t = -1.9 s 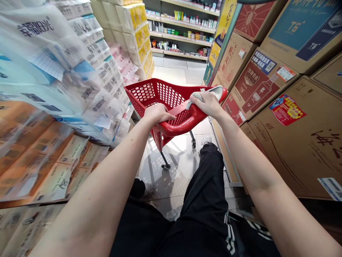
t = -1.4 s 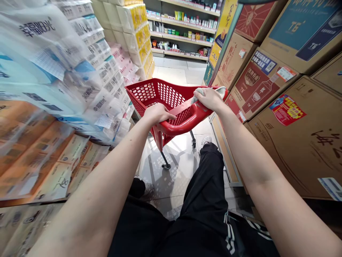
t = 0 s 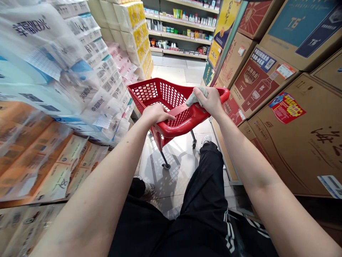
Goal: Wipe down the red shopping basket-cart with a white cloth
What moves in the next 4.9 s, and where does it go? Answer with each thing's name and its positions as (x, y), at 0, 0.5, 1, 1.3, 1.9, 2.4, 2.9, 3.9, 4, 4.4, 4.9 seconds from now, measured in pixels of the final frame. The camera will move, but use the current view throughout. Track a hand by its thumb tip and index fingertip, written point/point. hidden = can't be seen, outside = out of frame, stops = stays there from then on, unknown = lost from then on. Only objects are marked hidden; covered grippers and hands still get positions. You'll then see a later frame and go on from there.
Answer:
white cloth: (206, 93) (207, 92) (205, 93) (204, 94) (201, 97) (202, 100) (199, 102) (196, 104) stops

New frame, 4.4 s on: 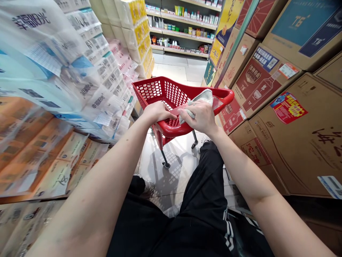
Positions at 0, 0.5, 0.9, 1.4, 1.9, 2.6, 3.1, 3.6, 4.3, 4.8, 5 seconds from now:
white cloth: (198, 102) (198, 102) (199, 100) (197, 100) (198, 96) (199, 94) (202, 95) (199, 96) (204, 95) (203, 93) (199, 97)
right hand: (179, 110)/(184, 119) (183, 112)/(186, 118) (180, 112)/(186, 117) (183, 111)/(189, 110) (187, 97)/(192, 101) (191, 92)/(195, 97) (191, 94)/(196, 100) (185, 95)/(191, 101) (194, 89)/(199, 96) (197, 88)/(203, 95) (188, 96)/(194, 102)

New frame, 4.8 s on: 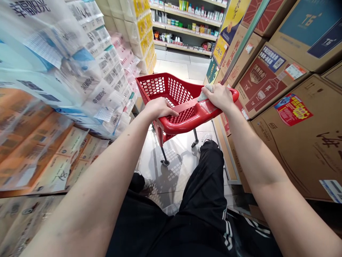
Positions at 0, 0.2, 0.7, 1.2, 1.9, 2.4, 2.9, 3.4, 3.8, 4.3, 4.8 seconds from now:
white cloth: (208, 91) (204, 95) (204, 93) (210, 91) (203, 94) (200, 99) (209, 95) (216, 98) (214, 105) (207, 105) (214, 102)
right hand: (203, 86)/(208, 93) (194, 93)/(198, 100) (196, 89)/(202, 96) (207, 85)/(211, 91) (198, 91)/(201, 97) (195, 100)/(195, 102) (206, 92)/(205, 96) (218, 96)/(214, 95) (205, 113)/(205, 104) (205, 112)/(201, 104) (215, 109)/(211, 99)

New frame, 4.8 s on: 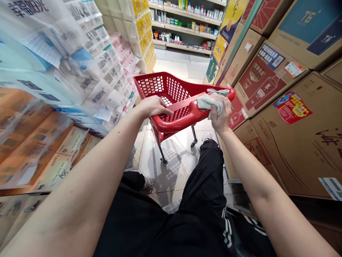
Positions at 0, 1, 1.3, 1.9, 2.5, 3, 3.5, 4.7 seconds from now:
white cloth: (212, 101) (214, 94) (213, 91) (200, 92) (183, 98) (179, 106) (182, 100) (188, 98)
right hand: (213, 107)/(209, 97) (217, 97)/(213, 88) (216, 90)/(213, 90) (196, 91)/(196, 93) (179, 94)/(187, 101) (173, 98)/(181, 101) (177, 95)/(186, 102) (185, 94)/(189, 100)

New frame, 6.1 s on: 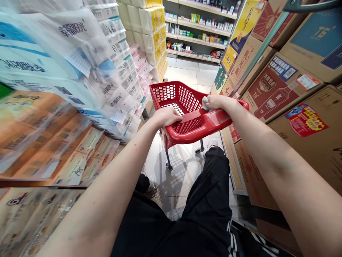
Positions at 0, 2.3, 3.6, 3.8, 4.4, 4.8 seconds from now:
white cloth: hidden (218, 100) (209, 108) (208, 110) (204, 115) (199, 117)
left hand: (183, 119)/(179, 123) (187, 117)/(181, 123) (187, 119)/(182, 123) (186, 118)/(182, 122) (186, 115)/(184, 119) (182, 112)/(184, 115)

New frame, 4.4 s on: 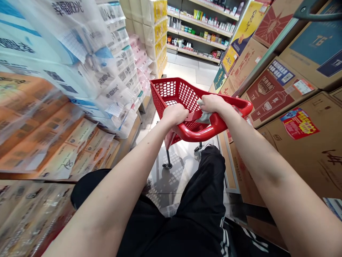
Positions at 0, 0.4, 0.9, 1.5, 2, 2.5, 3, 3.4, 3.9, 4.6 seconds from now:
red shopping basket-cart: (191, 109) (190, 108) (187, 108) (185, 107) (186, 108) (187, 109) (187, 109) (188, 107) (185, 110) (185, 113)
white cloth: (204, 113) (199, 114) (193, 115) (190, 114) (189, 119) (189, 119) (191, 119) (188, 118) (198, 118) (203, 119)
left hand: (186, 111)/(184, 115) (183, 108)/(184, 111) (177, 104)/(180, 103) (170, 103)/(177, 102) (175, 103)/(179, 102) (176, 103)/(182, 106) (178, 103)/(182, 108) (177, 103)/(178, 111) (182, 108)/(186, 116) (186, 111)/(190, 117)
right hand: (202, 106)/(203, 103) (195, 104)/(197, 102) (182, 107)/(186, 110) (182, 106)/(186, 107) (181, 108)/(185, 110) (180, 116)/(181, 114) (184, 112)/(187, 112) (181, 114)/(183, 112) (193, 108)/(195, 108) (196, 112)/(198, 111)

